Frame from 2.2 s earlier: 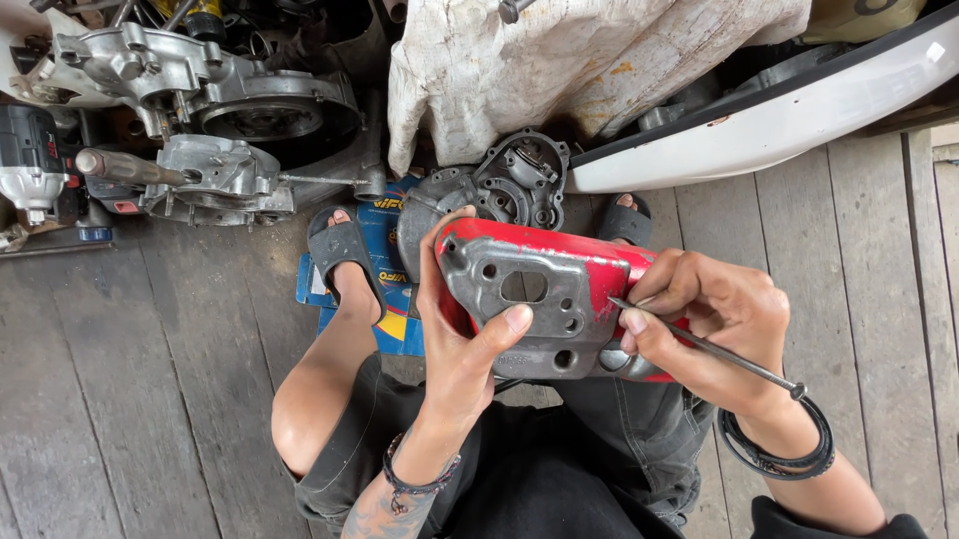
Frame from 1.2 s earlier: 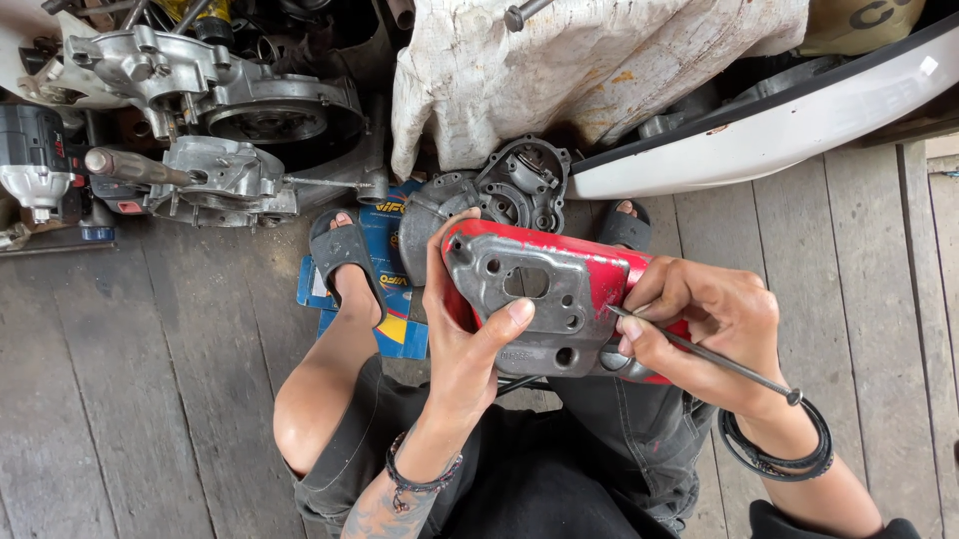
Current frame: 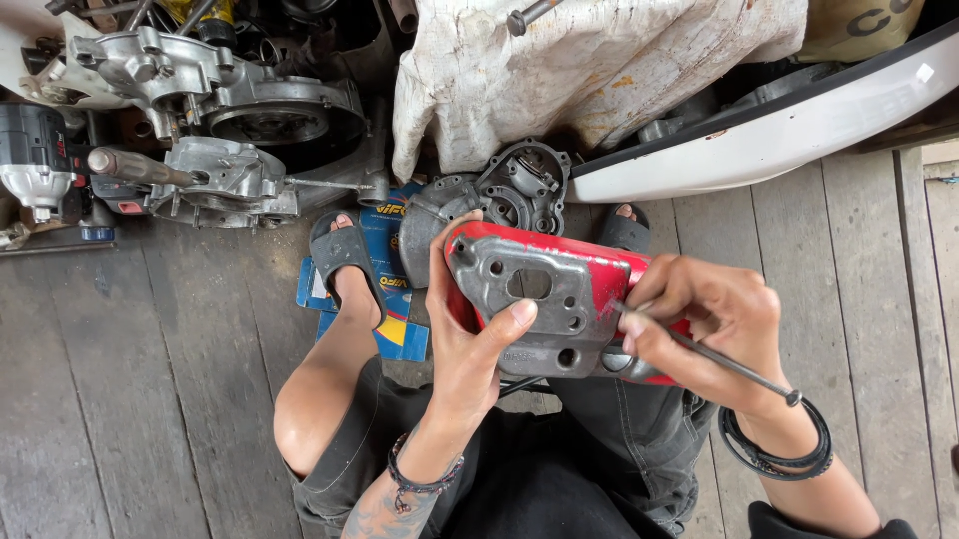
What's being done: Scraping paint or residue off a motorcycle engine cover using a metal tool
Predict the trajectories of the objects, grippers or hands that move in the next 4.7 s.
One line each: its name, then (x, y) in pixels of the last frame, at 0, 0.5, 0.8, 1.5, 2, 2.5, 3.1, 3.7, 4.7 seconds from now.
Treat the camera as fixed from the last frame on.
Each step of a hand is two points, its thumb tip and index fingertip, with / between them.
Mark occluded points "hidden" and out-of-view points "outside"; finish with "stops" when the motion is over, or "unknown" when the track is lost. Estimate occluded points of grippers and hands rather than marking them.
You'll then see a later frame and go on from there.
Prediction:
long nail-like metal scraping tool: (704, 350) (701, 344) (706, 363) (711, 357) (727, 349) (712, 346) (707, 348) stops
right hand: (623, 314)/(671, 334) (629, 308)/(669, 322) (628, 322)/(679, 337) (629, 317)/(679, 334) (642, 312)/(684, 328) (637, 316)/(658, 326) (626, 317)/(650, 327) (622, 320)/(648, 332) (625, 314)/(645, 324)

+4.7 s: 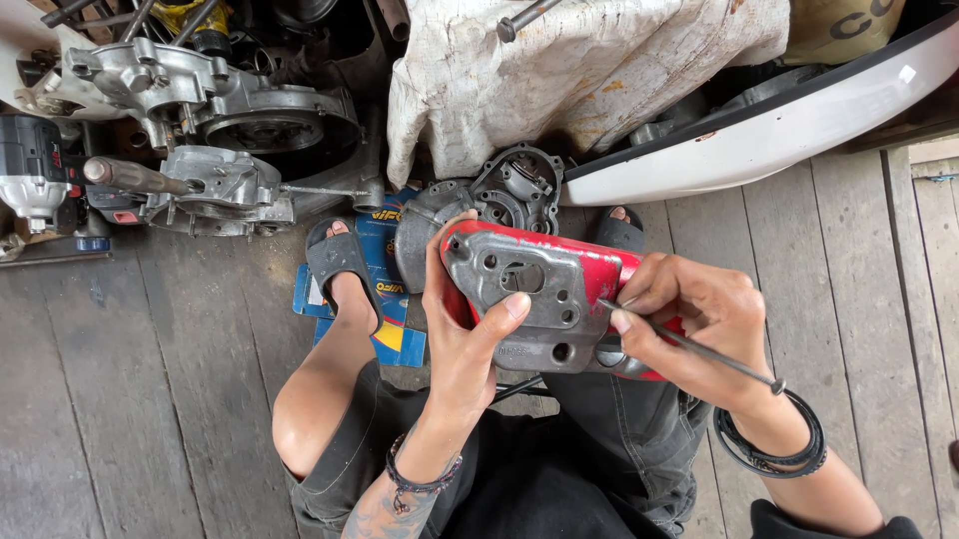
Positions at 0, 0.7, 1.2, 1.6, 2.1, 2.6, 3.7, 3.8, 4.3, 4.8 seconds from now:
red and grey metal engine cover: (566, 302) (580, 304) (594, 301) (595, 315) (684, 283) (700, 269) (592, 315) (602, 338) (723, 402) (590, 379)
long nail-like metal scraping tool: (689, 344) (773, 323) (793, 336) (785, 338) hidden hidden (715, 439) (714, 461) outside (804, 433)
left hand: (527, 298)/(469, 217) (531, 304)/(481, 220) (526, 279)/(495, 213) (502, 312)/(465, 242) (346, 501)/(338, 510) (239, 477)/(234, 493) (500, 279)/(460, 223) (520, 310)/(461, 238) (630, 418)/(564, 261) (473, 385)/(586, 302)
right hand: (616, 312)/(636, 321) (693, 273)/(712, 277) (800, 299)/(734, 256) (773, 304)/(685, 256) (827, 283)/(721, 236) (833, 286)/(744, 229) (737, 437)/(681, 325) (737, 460)/(694, 339) outside/(820, 378) (880, 474)/(773, 345)

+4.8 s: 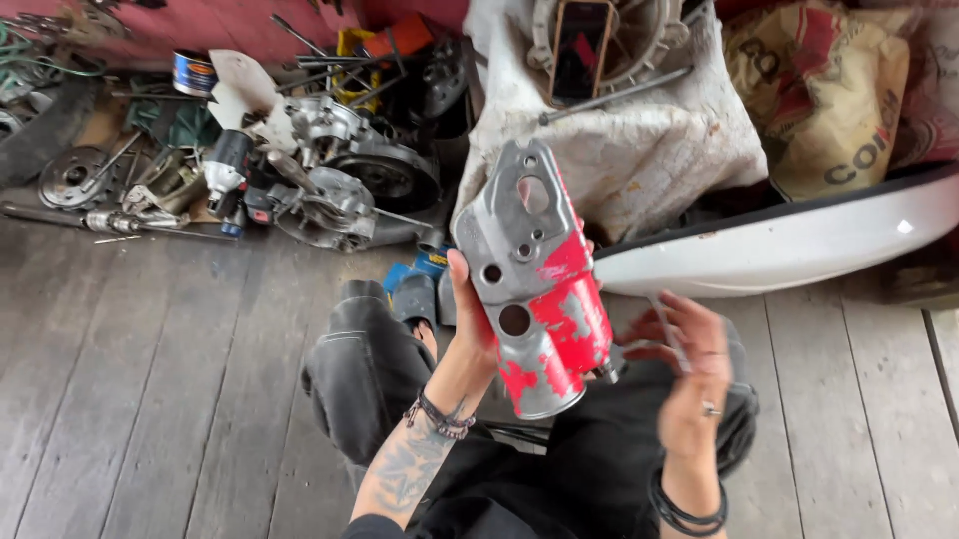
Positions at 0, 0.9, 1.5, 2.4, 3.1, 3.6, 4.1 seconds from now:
red and grey metal engine cover: (530, 280) (564, 324) (566, 325) (555, 338) stops
long nail-like metal scraping tool: (677, 350) (683, 348) (660, 324) (629, 343) (634, 329) (624, 333) (621, 325)
left hand: (453, 253)/(538, 231) (499, 282)/(563, 271) (504, 309)/(553, 300) (483, 327)/(539, 302) (477, 323)/(538, 301) (475, 328)/(539, 298) (465, 323)/(533, 292)
right hand: (708, 356)/(672, 300) (693, 351)/(651, 331) (645, 312)/(630, 309) (608, 318)/(610, 324) (607, 303)/(609, 316) (603, 308)/(606, 314) (592, 296)/(598, 314)

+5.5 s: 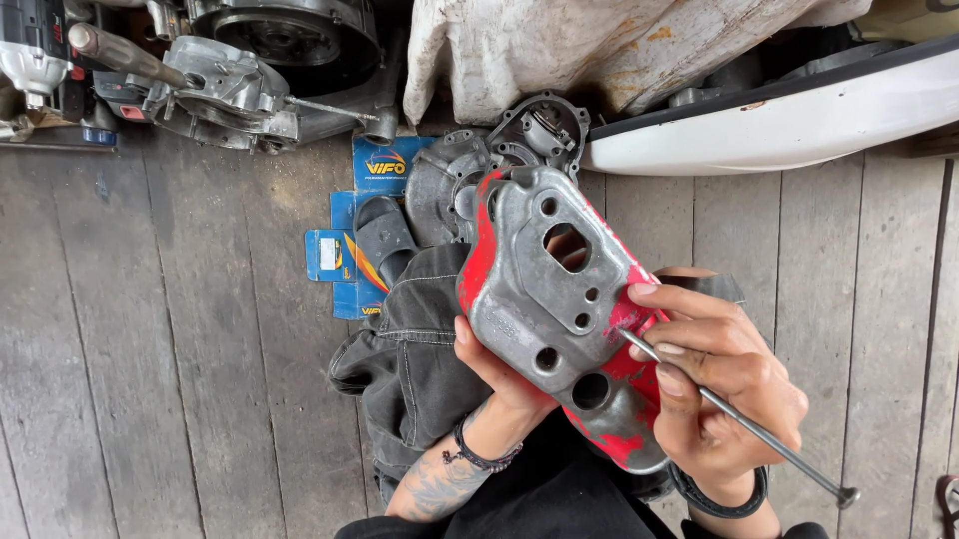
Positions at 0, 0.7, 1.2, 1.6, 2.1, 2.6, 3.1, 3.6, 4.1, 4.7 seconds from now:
long nail-like metal scraping tool: (731, 410) (719, 409) (714, 401) (720, 404) (720, 401) (722, 394) (713, 389) (720, 386) (720, 398) (725, 398)
left hand: (455, 325)/(544, 249) (459, 321)/(544, 252) (457, 331)/(545, 254) (456, 330)/(542, 253) (454, 331)/(540, 254) (456, 328)/(533, 252) (457, 330)/(533, 256) (458, 334)/(539, 259) (459, 336)/(535, 263) (458, 343)/(535, 266)
right hand: (676, 365)/(674, 370) (670, 360)/(674, 373) (667, 354)/(665, 356) (665, 356)/(667, 365) (672, 356)/(670, 360) (664, 348)/(664, 349) (662, 344)/(664, 348) (665, 342)/(667, 345) (664, 359)/(667, 362) (670, 358)/(673, 360)

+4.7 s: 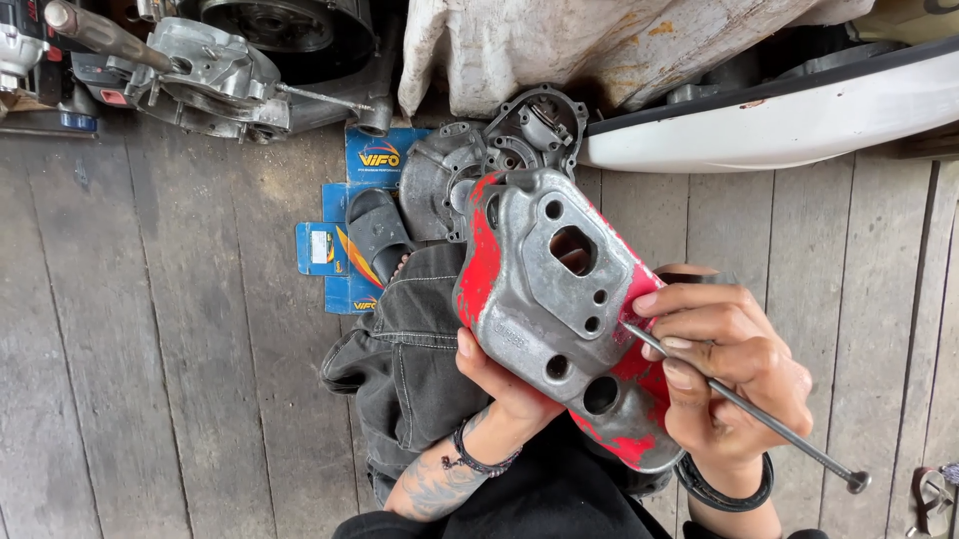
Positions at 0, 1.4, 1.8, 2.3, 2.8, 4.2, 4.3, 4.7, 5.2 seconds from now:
left hand: (459, 340)/(537, 262) (460, 327)/(538, 249) (460, 332)/(540, 254) (459, 334)/(540, 253) (461, 335)/(530, 259) (462, 340)/(521, 271) (458, 341)/(518, 270) (458, 336)/(525, 262) (463, 342)/(523, 274)
right hand: (684, 359)/(684, 361) (685, 355)/(691, 365) (689, 352)/(687, 352) (680, 355)/(678, 352) (698, 353)/(702, 358) (692, 362)/(693, 364) (689, 359)/(682, 359) (687, 353)/(688, 352) (702, 368)/(705, 366)

